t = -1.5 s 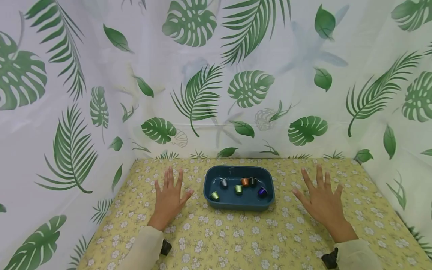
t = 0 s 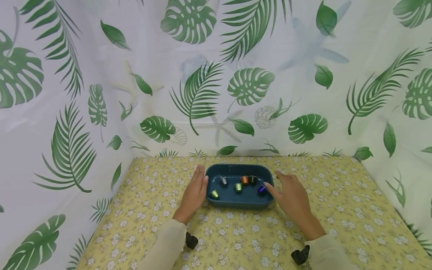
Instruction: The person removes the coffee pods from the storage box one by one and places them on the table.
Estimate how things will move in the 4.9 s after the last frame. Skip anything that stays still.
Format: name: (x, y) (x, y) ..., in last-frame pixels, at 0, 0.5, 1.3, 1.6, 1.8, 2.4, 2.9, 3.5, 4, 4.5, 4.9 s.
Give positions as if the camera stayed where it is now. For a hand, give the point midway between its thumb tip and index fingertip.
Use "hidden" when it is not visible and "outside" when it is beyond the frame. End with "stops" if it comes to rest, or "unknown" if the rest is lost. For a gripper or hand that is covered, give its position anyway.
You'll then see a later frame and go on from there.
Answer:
right hand: (272, 174) (259, 178) (252, 179) (251, 180) (249, 181) (243, 180) stops

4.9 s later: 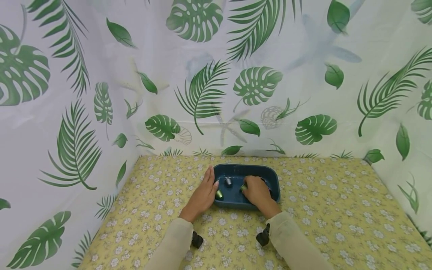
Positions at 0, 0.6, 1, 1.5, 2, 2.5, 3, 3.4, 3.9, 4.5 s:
green coffee pod: (244, 188) (246, 187) (246, 185) (247, 185) (249, 188) (251, 194) (251, 202) (249, 209) (249, 215) (248, 220)
right hand: (247, 182) (247, 182) (248, 181) (250, 180) (253, 183) (254, 190) (254, 198) (253, 203) (253, 208) (251, 214)

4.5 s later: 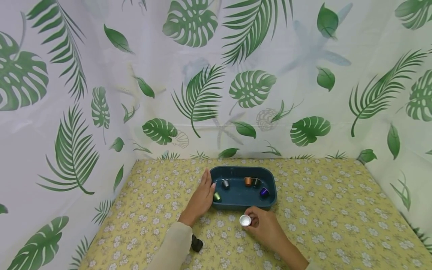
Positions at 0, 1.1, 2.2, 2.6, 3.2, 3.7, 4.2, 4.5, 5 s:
right hand: (248, 215) (247, 219) (249, 220) (254, 218) (257, 208) (254, 196) (254, 188) (254, 185) (256, 180)

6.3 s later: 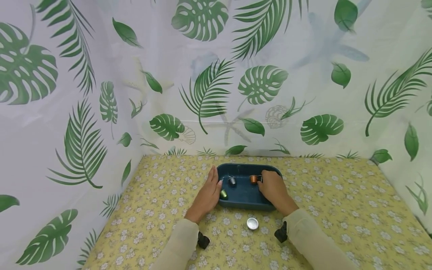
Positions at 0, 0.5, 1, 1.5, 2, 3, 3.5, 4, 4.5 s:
black coffee pod: (261, 179) (259, 179) (257, 181) (256, 183) (256, 183) (259, 184) (260, 184) (262, 185) (262, 189)

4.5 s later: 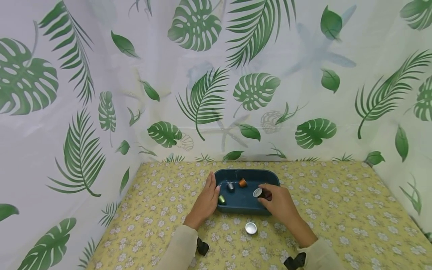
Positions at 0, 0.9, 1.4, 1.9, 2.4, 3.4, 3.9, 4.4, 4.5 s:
black coffee pod: (259, 193) (261, 199) (263, 203) (263, 207) (263, 213) (265, 223) (266, 225) stops
right hand: (261, 189) (264, 195) (265, 197) (265, 202) (265, 207) (267, 215) (268, 219) stops

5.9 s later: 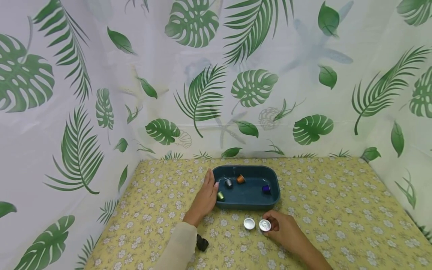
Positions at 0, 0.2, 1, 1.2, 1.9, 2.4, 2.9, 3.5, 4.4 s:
right hand: (265, 220) (265, 220) (275, 210) (277, 201) (269, 188) (266, 185) (265, 184) (263, 187) (266, 188)

